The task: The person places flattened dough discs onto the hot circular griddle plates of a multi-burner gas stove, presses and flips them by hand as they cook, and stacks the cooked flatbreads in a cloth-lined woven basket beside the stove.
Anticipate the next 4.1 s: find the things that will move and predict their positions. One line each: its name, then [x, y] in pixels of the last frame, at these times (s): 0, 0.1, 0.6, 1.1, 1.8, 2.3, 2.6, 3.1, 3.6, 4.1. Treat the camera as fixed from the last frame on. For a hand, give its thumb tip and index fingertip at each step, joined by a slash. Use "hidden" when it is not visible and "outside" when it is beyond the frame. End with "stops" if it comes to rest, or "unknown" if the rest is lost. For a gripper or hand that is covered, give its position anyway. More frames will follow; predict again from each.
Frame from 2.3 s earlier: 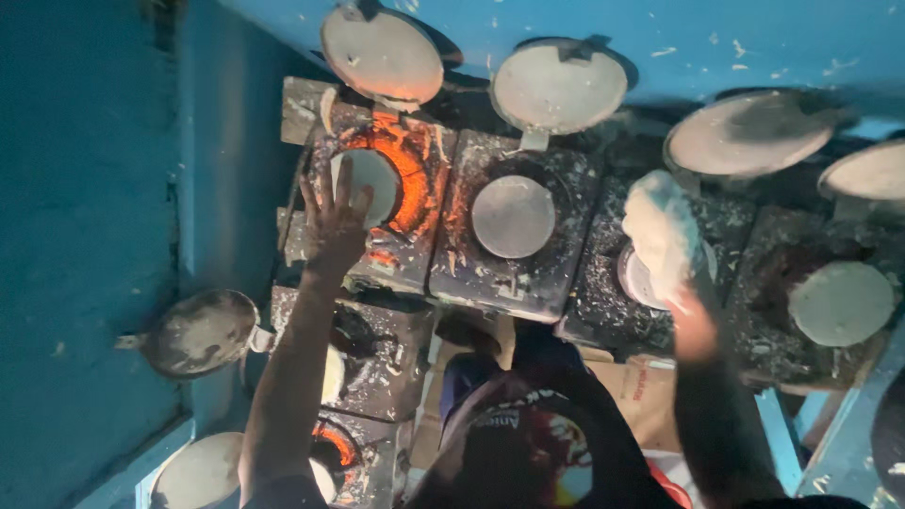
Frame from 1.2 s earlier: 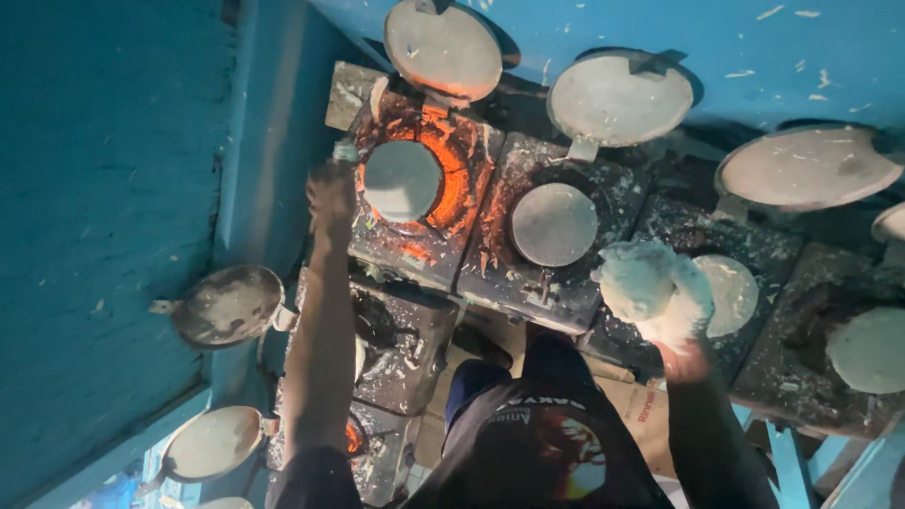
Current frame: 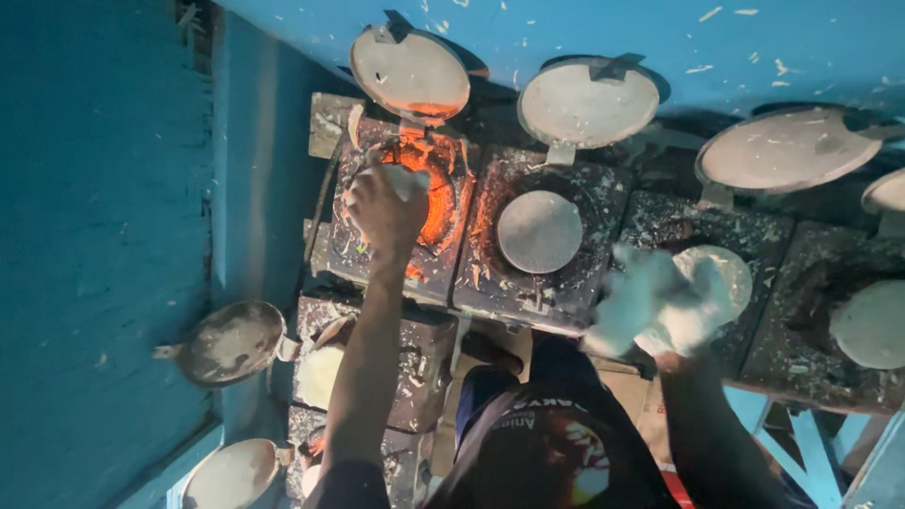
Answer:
lump of sticky white dough: [648, 300] [635, 277] [635, 276] [506, 224] [419, 154] [402, 165] [432, 107] [460, 69] [348, 347] [344, 338]
stack of thin flatbreads: [393, 192] [379, 201] [386, 197] [272, 285] [361, 352] [360, 354] [355, 355] [354, 350] [278, 460] [344, 446]
left hand: [411, 184]/[366, 152] [414, 183]/[375, 149] [417, 218]/[393, 193] [288, 341]/[272, 317] [388, 390]/[373, 372] [395, 381]/[369, 367] [392, 386]/[367, 372] [381, 377]/[355, 369] [303, 494]/[281, 483] [379, 470]/[359, 465]
right hand: [670, 283]/[633, 283] [662, 281]/[627, 281] [650, 279]/[623, 280] [491, 247]/[485, 243] [413, 173]/[419, 167] [387, 175]/[387, 158] [421, 122]/[422, 94] [446, 123]/[447, 98] [347, 355]/[344, 354] [339, 343]/[323, 325]

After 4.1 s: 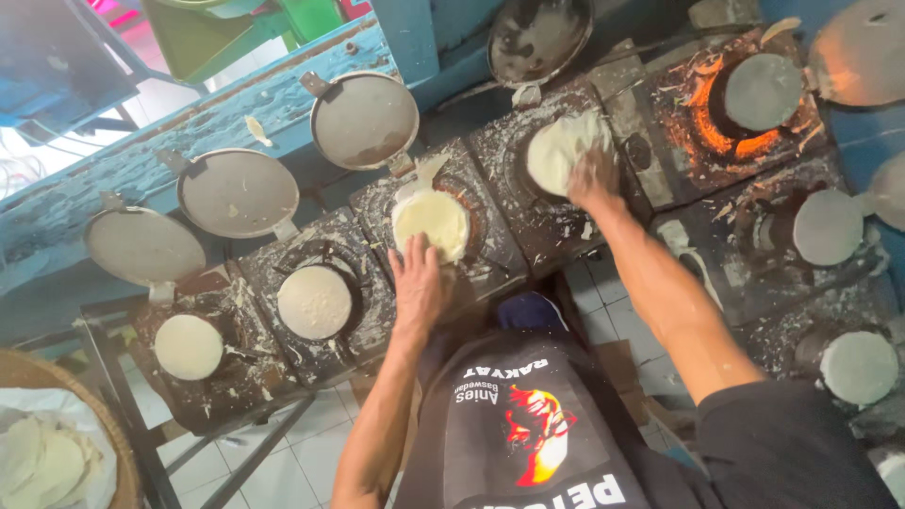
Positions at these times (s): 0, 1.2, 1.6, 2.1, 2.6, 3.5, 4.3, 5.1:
lump of sticky white dough: [568, 150] [624, 121] [617, 191] [630, 234] [531, 204] [433, 221] [432, 212] [498, 216]
stack of thin flatbreads: [430, 225] [425, 227] [426, 226] [428, 224] [315, 199] [318, 292] [314, 293] [309, 283]
left hand: [446, 270]/[436, 250] [447, 274]/[431, 247] [450, 273]/[434, 244] [449, 262]/[439, 241] [312, 241]/[295, 227] [367, 323]/[341, 303] [358, 324]/[334, 305] [320, 300]/[296, 288]
right hand: [561, 148]/[569, 123] [618, 112]/[627, 109] [601, 166]/[600, 177] [670, 190]/[623, 197] [526, 199]/[507, 195] [411, 240]/[401, 209] [405, 220]/[419, 205] [508, 180]/[482, 183]

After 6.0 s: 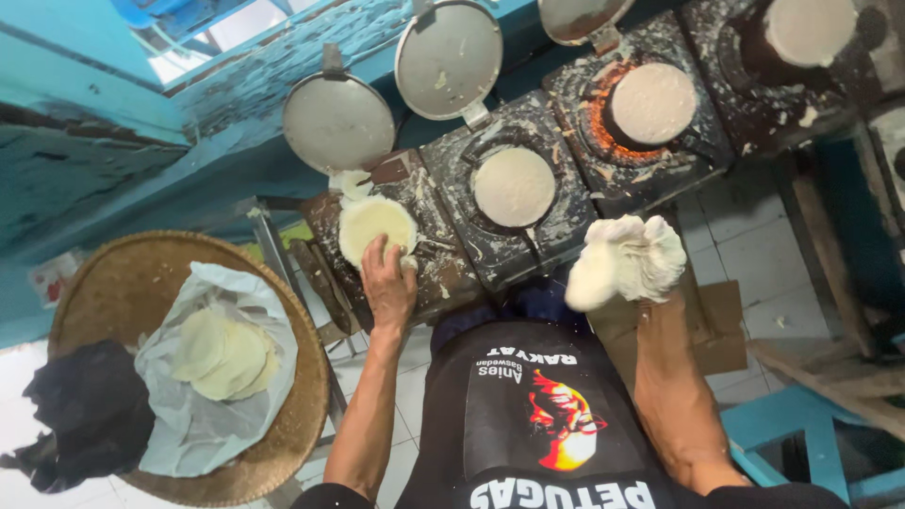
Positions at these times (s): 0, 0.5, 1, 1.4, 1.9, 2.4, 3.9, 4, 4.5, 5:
lump of sticky white dough: [622, 260] [680, 278] [693, 284] [714, 300] [682, 267] [509, 165] [470, 196] [459, 189] [502, 128] [554, 203]
stack of thin flatbreads: [376, 230] [386, 236] [386, 236] [386, 236] [386, 236] [375, 225] [375, 231] [374, 231] [373, 231] [328, 250]
thin round flatbread: [513, 187] [518, 186] [517, 187] [521, 185] [450, 142] hidden hidden hidden hidden hidden
left hand: [407, 267]/[398, 245] [508, 232]/[516, 197] [548, 209]/[537, 157] [527, 201]/[511, 163] [424, 152]/[417, 141] [392, 264]/[378, 248] [413, 265]/[392, 238] [413, 267]/[393, 240] [416, 258]/[394, 235] [316, 280]/[316, 259]
right hand: [646, 229]/[598, 227] [723, 258]/[674, 238] [738, 274]/[698, 245] [752, 281]/[714, 258] [692, 240]/[654, 227] [500, 191]/[501, 179] [460, 221]/[447, 194] [460, 196]/[451, 166] [508, 106]/[489, 105] [564, 154]/[520, 180]

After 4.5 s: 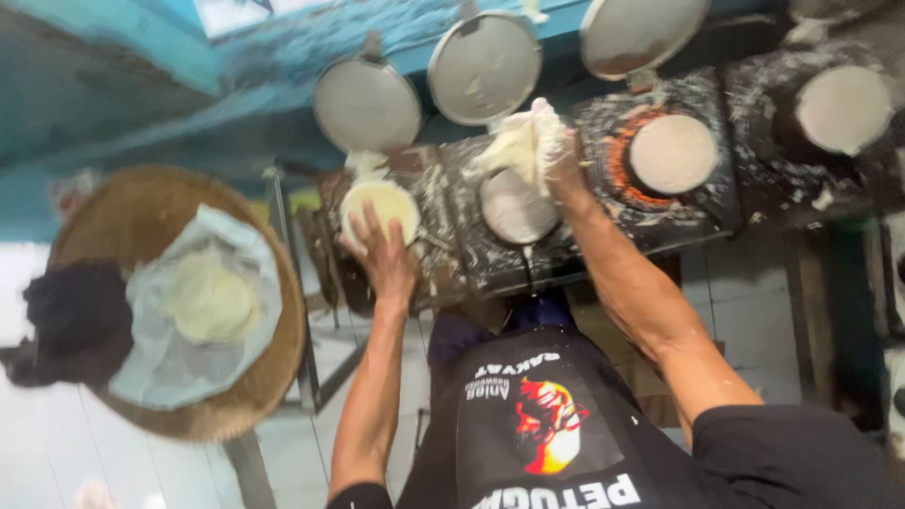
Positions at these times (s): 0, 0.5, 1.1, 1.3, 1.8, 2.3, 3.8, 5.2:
lump of sticky white dough: [523, 144] [557, 228] [476, 256] [475, 259] [453, 281] [517, 267] [454, 297] [463, 284]
stack of thin flatbreads: [379, 215] [334, 223] [128, 351] [184, 327] [176, 329] [200, 295] [213, 307] [229, 308]
left hand: [414, 250]/[398, 223] [314, 250]/[318, 230] [118, 389]/[106, 367] [181, 353]/[180, 335] [195, 347]/[184, 347] [219, 300]/[170, 275] [232, 340]/[189, 337] [271, 357]/[263, 336]
right hand: [534, 124]/[516, 120] [576, 183]/[529, 198] [496, 299]/[491, 282] [497, 302]/[495, 283] [453, 254]/[437, 254] [530, 223]/[490, 232] [463, 291]/[451, 275] [495, 265]/[477, 222]

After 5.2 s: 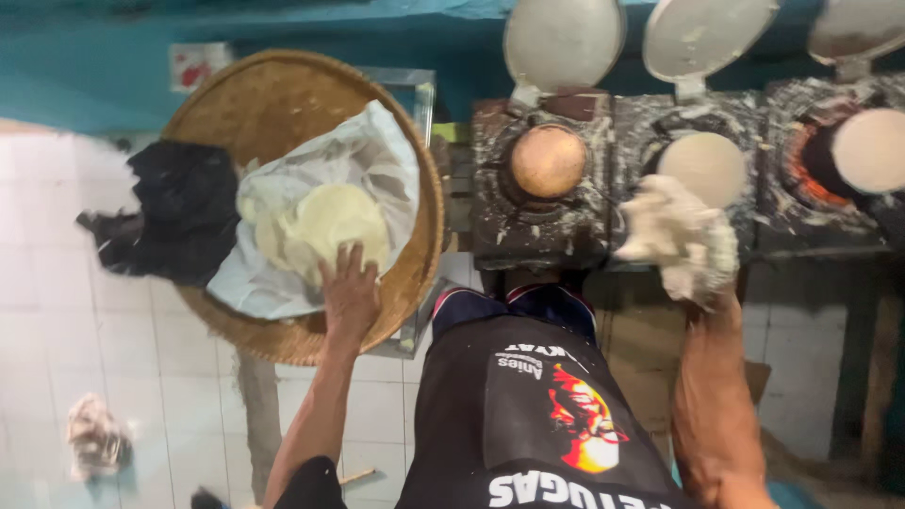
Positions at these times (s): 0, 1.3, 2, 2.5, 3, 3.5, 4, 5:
lump of sticky white dough: [679, 236] [545, 159] [611, 138] [672, 200] [756, 490] outside outside outside
left hand: [375, 287]/[371, 262] [510, 230]/[503, 190] [511, 228]/[503, 185] [501, 255]/[487, 218] [641, 380]/[655, 366] outside outside outside
right hand: [745, 218]/[715, 172] [526, 167]/[527, 138] [600, 120]/[613, 103] [680, 189]/[668, 175] [820, 503]/[790, 458] outside outside outside

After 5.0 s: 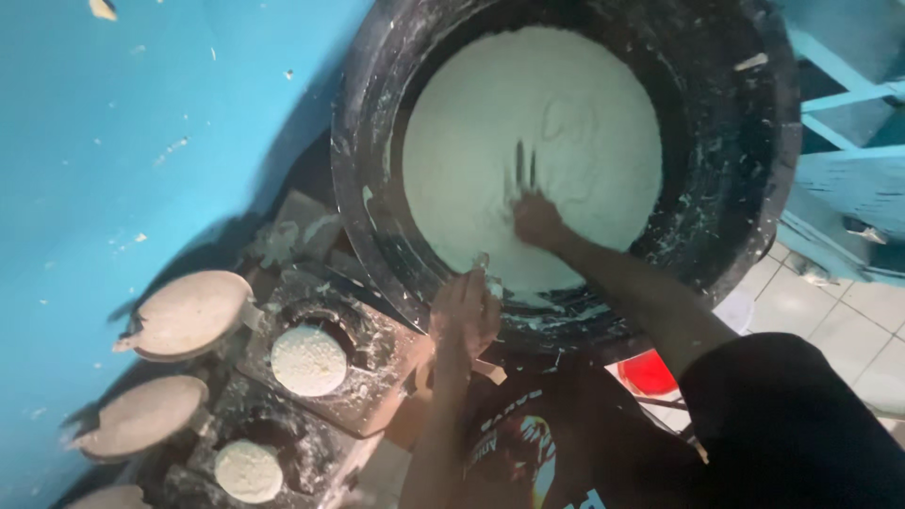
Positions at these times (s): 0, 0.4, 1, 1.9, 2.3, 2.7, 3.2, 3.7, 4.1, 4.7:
lump of sticky white dough: [530, 191] [576, 285] [717, 143] [599, 244] [618, 269] [631, 270] [607, 254] [344, 336] [304, 355] [300, 342]
thin round flatbread: [308, 361] [308, 361] [308, 361] [308, 361] [308, 361] [308, 361] [321, 359] [251, 465] stops
left hand: [486, 292]/[483, 258] [491, 281]/[484, 253] [489, 279]/[489, 254] [252, 344]/[256, 345] [227, 342]/[247, 340] [244, 335]/[242, 330] [334, 361]/[321, 351] [237, 469]/[221, 462] [243, 468]/[213, 464] [299, 438]/[265, 445]
right hand: [511, 218]/[510, 210] [566, 297]/[561, 289] [786, 214]/[782, 200] [608, 208]/[595, 212] [620, 234]/[607, 237] [651, 243]/[635, 245] [620, 236]/[602, 235] [331, 341]/[336, 329] [294, 376]/[299, 356] [287, 359]/[295, 338]

